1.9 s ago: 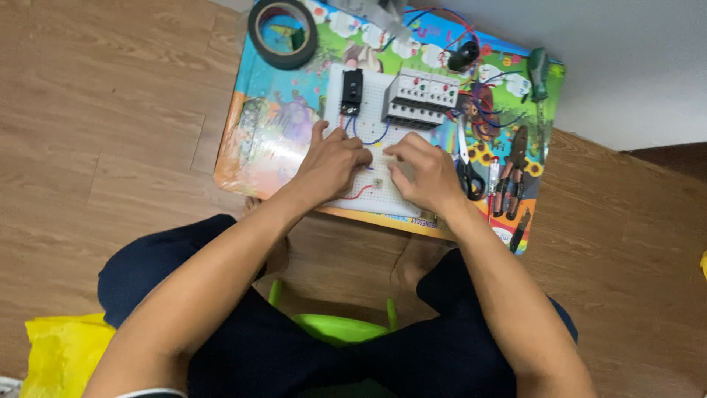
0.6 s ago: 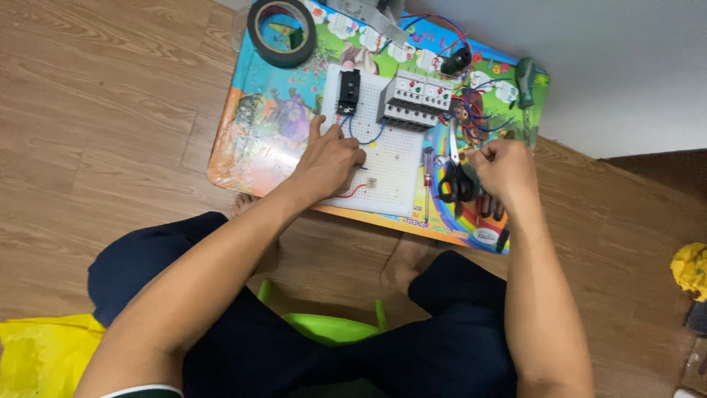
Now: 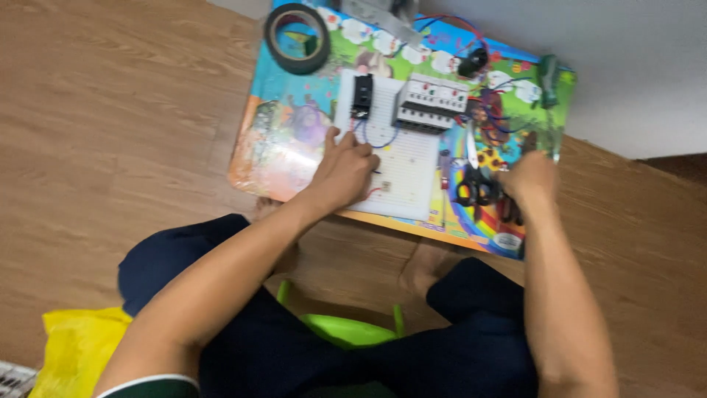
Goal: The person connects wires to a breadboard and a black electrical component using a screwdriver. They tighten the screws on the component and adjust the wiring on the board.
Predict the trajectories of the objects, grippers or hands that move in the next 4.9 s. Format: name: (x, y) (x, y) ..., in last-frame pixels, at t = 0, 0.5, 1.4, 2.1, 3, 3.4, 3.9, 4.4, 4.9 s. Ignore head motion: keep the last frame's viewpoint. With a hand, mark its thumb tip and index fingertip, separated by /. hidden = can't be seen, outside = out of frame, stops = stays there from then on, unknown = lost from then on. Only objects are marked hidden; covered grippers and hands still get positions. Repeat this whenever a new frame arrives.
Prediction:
small clear tester screwdriver with red cap: (503, 169) (523, 131) (404, 174) (403, 175) (395, 180) (398, 181) stops
left hand: (368, 170)/(371, 171) (362, 172)/(369, 175) (371, 172)/(374, 176) (371, 173)/(374, 175) (373, 173)/(375, 175) (378, 177)/(376, 176) stops
right hand: (495, 177)/(519, 177) (521, 138)/(520, 143) (422, 174)/(427, 158) (419, 173)/(430, 160) (409, 182)/(405, 164) (410, 182)/(404, 166) stops

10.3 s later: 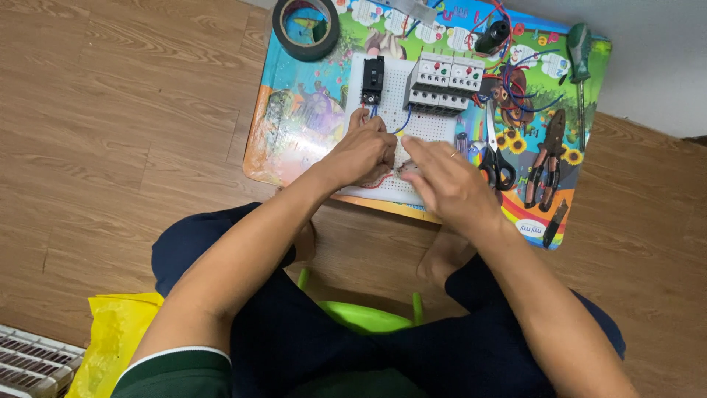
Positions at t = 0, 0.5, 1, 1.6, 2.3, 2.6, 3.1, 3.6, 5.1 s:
small clear tester screwdriver with red cap: (409, 166) (417, 159) (405, 165) (411, 163) hidden hidden hidden hidden (515, 123)
left hand: (385, 168)/(385, 166) (387, 168)/(388, 166) (388, 169)/(388, 168) (389, 169)/(389, 167) (392, 177)/(392, 167) (392, 175)/(392, 169) (392, 175)/(392, 169) (360, 127)/(363, 123) (357, 114)/(360, 112)
right hand: (407, 169)/(394, 141) (423, 155)/(421, 132) (408, 164)/(397, 151) (413, 160)/(408, 151) (414, 184)/(411, 170) (406, 179)/(405, 172) (411, 178)/(407, 170) (401, 176)/(403, 165) (508, 130)/(520, 120)

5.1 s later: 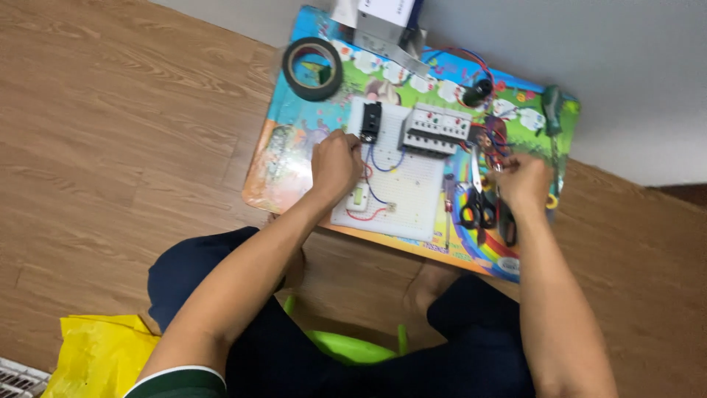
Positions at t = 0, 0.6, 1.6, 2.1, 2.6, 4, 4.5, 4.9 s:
small clear tester screwdriver with red cap: (497, 168) hidden hidden (493, 185) stops
screwdriver with purple and red handle: (449, 205) (433, 201) (426, 169) (376, 150) (353, 156) (433, 99) (406, 102) (406, 97)
short red wire: (367, 168) hidden hidden (375, 154) (375, 157) hidden hidden hidden
left hand: (355, 151)/(358, 150) (366, 157)/(364, 157) (366, 156)/(365, 160) (375, 157)/(377, 156) (377, 159)/(379, 157) (370, 155)/(366, 160) stops
right hand: (491, 174)/(502, 165) (445, 184)/(454, 178) (448, 142)/(443, 146) (401, 159)/(389, 147) (400, 151)/(389, 157) (447, 92)/(463, 64) (395, 111)/(402, 89) (393, 110)/(398, 89)

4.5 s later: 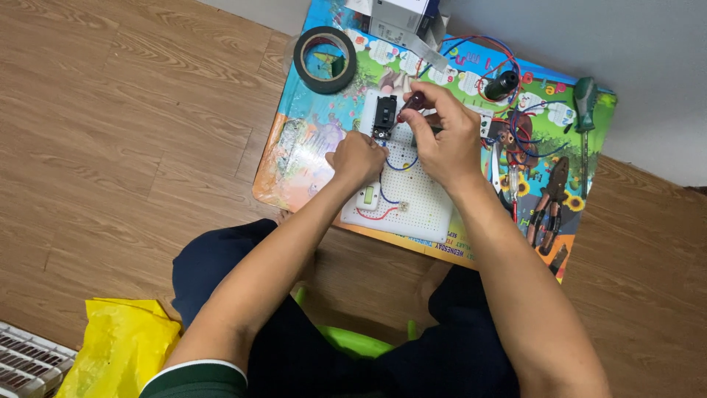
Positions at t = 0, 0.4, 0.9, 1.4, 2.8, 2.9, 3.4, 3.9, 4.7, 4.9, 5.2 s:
screwdriver with purple and red handle: (405, 113) (404, 110) (409, 110) (411, 105) (393, 111) (395, 110) (397, 110) (419, 115) (516, 137) (518, 140) (590, 163)
left hand: (383, 147)/(379, 154) (383, 147)/(379, 155) (384, 149)/(383, 159) (388, 147)/(383, 150) (384, 145)/(383, 152) (385, 145)/(383, 153) (387, 143)/(384, 151) (390, 142)/(385, 149) (385, 141)/(374, 132) (384, 142)/(374, 133) (357, 123)/(365, 108)
right hand: (406, 108)/(414, 84) (404, 107)/(410, 84) (407, 106)/(411, 84) (411, 102)/(413, 85) (394, 110)/(383, 103) (395, 110)/(389, 103) (399, 110)/(394, 100) (423, 107)/(426, 83) (541, 129)/(566, 105) (548, 131)/(579, 106) (626, 143)/(655, 125)

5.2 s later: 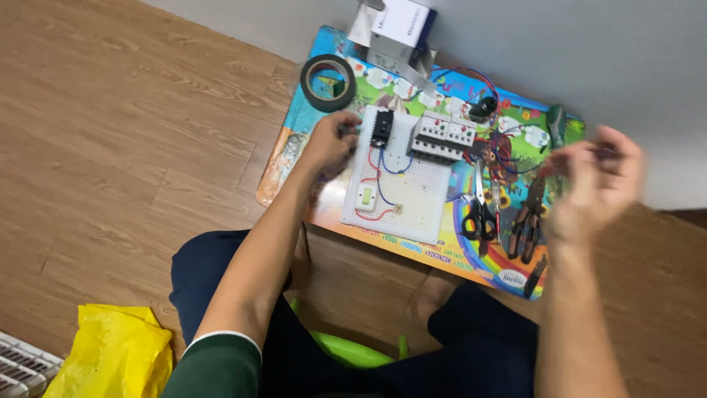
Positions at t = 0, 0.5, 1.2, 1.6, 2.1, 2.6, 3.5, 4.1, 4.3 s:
screwdriver with purple and red handle: (552, 168) (573, 188) (469, 229) (451, 218) (462, 198) (431, 175) (387, 125) (380, 128) (383, 131)
left hand: (355, 136)/(362, 124) (372, 152)/(380, 110) (342, 166)/(348, 151) (357, 218)/(363, 178) (355, 218)/(358, 189) (355, 217)/(356, 191) (366, 151)/(381, 106) (372, 147)/(383, 110) (371, 149)/(383, 111)
right hand: (579, 151)/(600, 136) (603, 163)/(616, 144) (457, 230)/(455, 228) (438, 224)/(440, 225) (456, 175)/(452, 164) (433, 147)/(434, 130) (387, 123)/(391, 102) (381, 127)/(373, 120) (384, 131)/(377, 125)

